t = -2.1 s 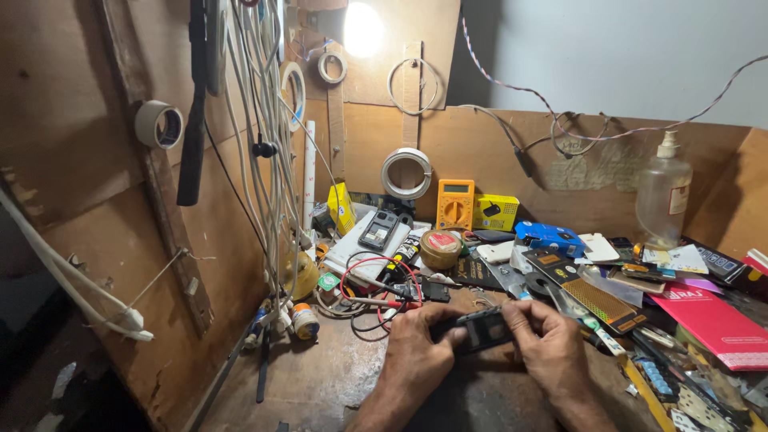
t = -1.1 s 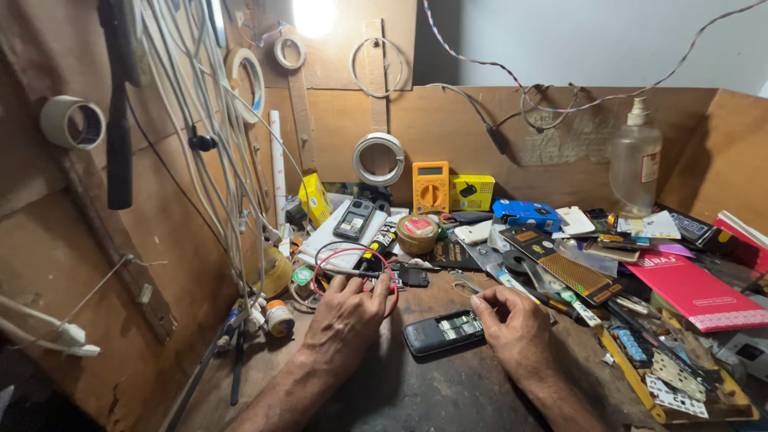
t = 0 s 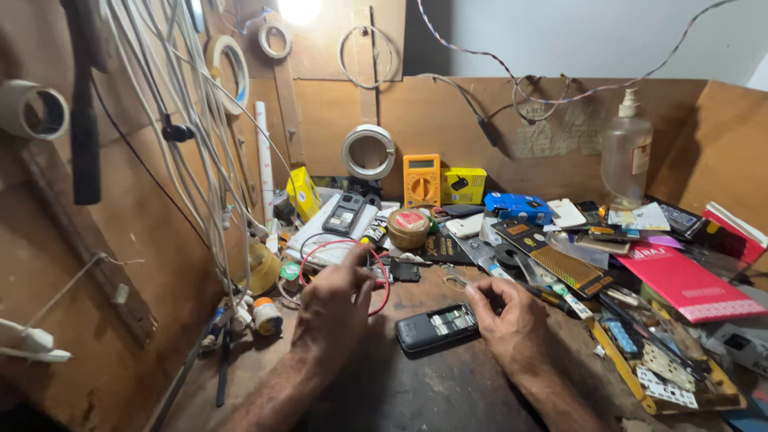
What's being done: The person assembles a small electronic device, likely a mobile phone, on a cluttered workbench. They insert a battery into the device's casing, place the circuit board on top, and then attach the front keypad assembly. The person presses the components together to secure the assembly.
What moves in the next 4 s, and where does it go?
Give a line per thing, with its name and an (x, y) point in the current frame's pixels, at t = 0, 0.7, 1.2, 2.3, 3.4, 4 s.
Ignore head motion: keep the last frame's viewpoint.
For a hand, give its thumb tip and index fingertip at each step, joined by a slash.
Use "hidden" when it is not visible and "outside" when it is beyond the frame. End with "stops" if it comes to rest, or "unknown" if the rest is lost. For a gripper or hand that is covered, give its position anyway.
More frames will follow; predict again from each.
black mobile phone with open back: (438, 328) (438, 328) (438, 328) (438, 328) (410, 320) (433, 332)
left hand: (369, 283)/(365, 248) (445, 299)/(433, 272) (447, 295)/(438, 270) (441, 302)/(439, 272) (437, 337)/(408, 300) (400, 328)/(435, 280)
right hand: (472, 287)/(477, 288) (455, 301)/(452, 290) (468, 293)/(465, 280) (459, 299)/(460, 297) (458, 305)/(467, 306) (473, 286)/(479, 289)

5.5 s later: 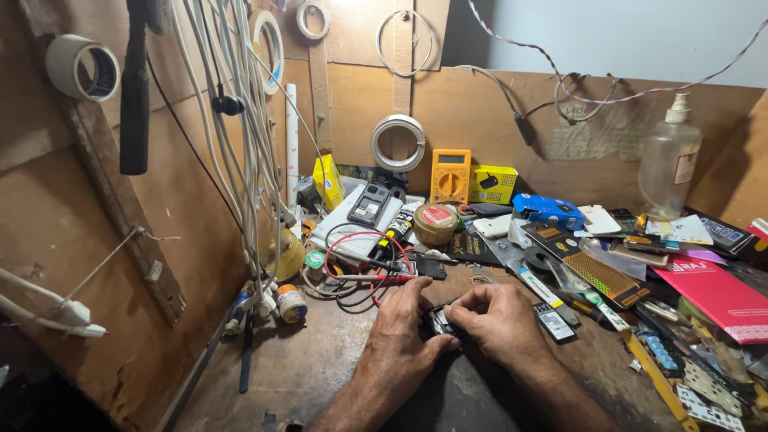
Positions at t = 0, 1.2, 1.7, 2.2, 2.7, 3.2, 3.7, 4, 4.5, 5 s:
black mobile phone with open back: (445, 320) (442, 318) (449, 313) (446, 319) (450, 319) (459, 329) (455, 322) (453, 319) (442, 315) (438, 317)
left hand: (452, 348)/(428, 282) (449, 343)/(421, 276) (447, 340)/(414, 272) (448, 342)/(415, 274) (451, 344)/(418, 272) (462, 352)/(460, 315) (452, 346)/(427, 273) (444, 335)/(425, 271) stops
right hand: (453, 313)/(459, 316) (441, 314)/(459, 299) (457, 336)/(448, 316) (461, 336)/(455, 303) (465, 332)/(461, 314) (476, 333)/(471, 311) (470, 335)/(466, 309) (468, 338)/(465, 311) (455, 342)/(448, 313) (453, 343)/(448, 313)

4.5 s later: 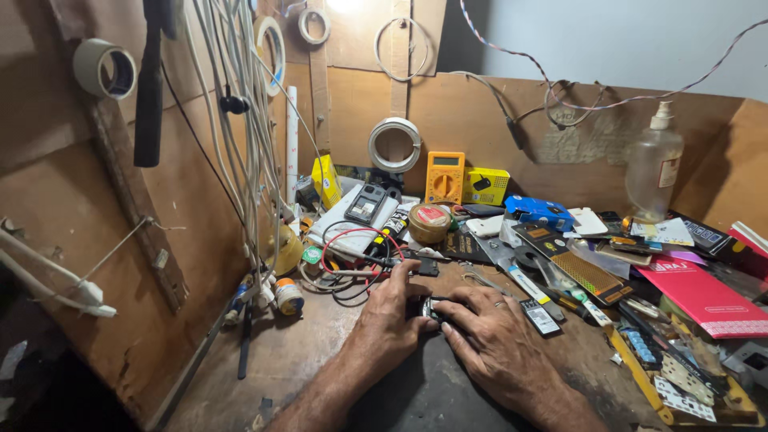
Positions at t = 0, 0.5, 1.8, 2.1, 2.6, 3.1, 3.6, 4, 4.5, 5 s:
left hand: (432, 324)/(418, 263) (432, 325)/(418, 266) (432, 325)/(419, 269) (431, 325)/(420, 269) (430, 322)/(432, 271) (440, 325)/(442, 285) (438, 327)/(439, 283) (435, 323)/(428, 279) (433, 314)/(423, 264) (433, 309)/(425, 261)
right hand: (446, 333)/(441, 306) (445, 333)/(441, 305) (446, 340)/(440, 307) (441, 339)/(440, 300) (455, 331)/(452, 294) (450, 329)/(445, 304) (450, 331)/(445, 311) (450, 329)/(445, 307) (446, 325)/(438, 299) (441, 326)/(436, 298)

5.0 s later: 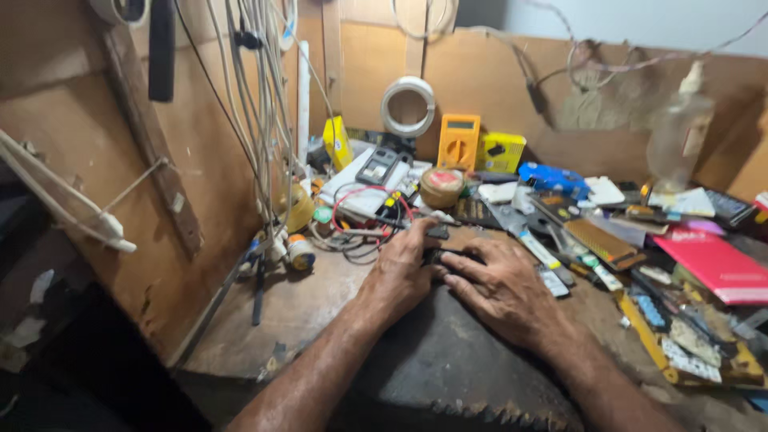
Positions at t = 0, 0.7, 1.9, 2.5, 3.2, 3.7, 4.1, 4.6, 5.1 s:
black mobile phone with open back: (439, 260) (453, 269) (444, 270) (432, 263) (456, 268) (460, 274) stops
left hand: (440, 270)/(434, 223) (440, 276)/(430, 225) (437, 273)/(428, 227) (439, 277)/(428, 230) (439, 275)/(432, 229) (445, 257)/(442, 233) (439, 270)/(453, 253) (439, 273)/(445, 256) (440, 274)/(445, 258)
right hand: (448, 286)/(444, 259) (465, 281)/(466, 242) (450, 291)/(442, 245) (451, 292)/(440, 262) (464, 277)/(467, 250) (469, 272)/(471, 262) (470, 272)/(465, 254) (470, 273)/(463, 256) (471, 271)/(462, 247)

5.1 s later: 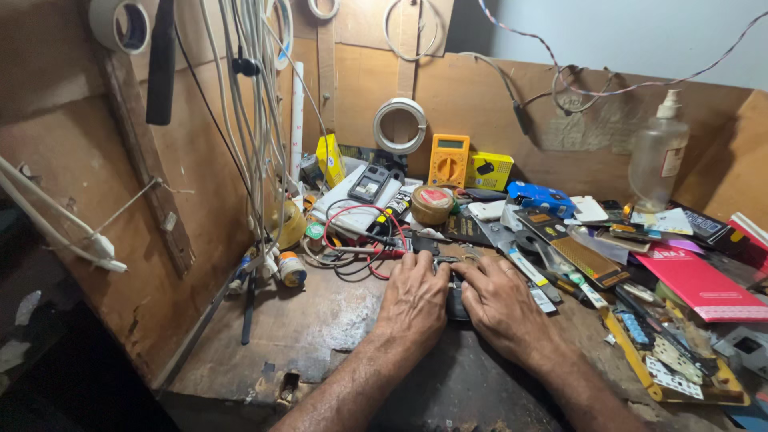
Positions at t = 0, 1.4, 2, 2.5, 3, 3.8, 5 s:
black mobile phone with open back: (455, 292) (456, 293) (459, 296) (458, 297) (458, 290) (459, 268) (459, 273)
left hand: (436, 290)/(441, 274) (429, 292)/(439, 249) (434, 304)/(443, 246) (433, 299)/(442, 244) (475, 310)/(442, 247) (466, 293)/(450, 248) (470, 306)/(448, 252)
right hand: (466, 287)/(457, 264) (472, 287)/(469, 270) (471, 289)/(465, 266) (471, 290)/(464, 268) (478, 282)/(472, 271) (476, 265)/(472, 254) (482, 266)/(481, 257)

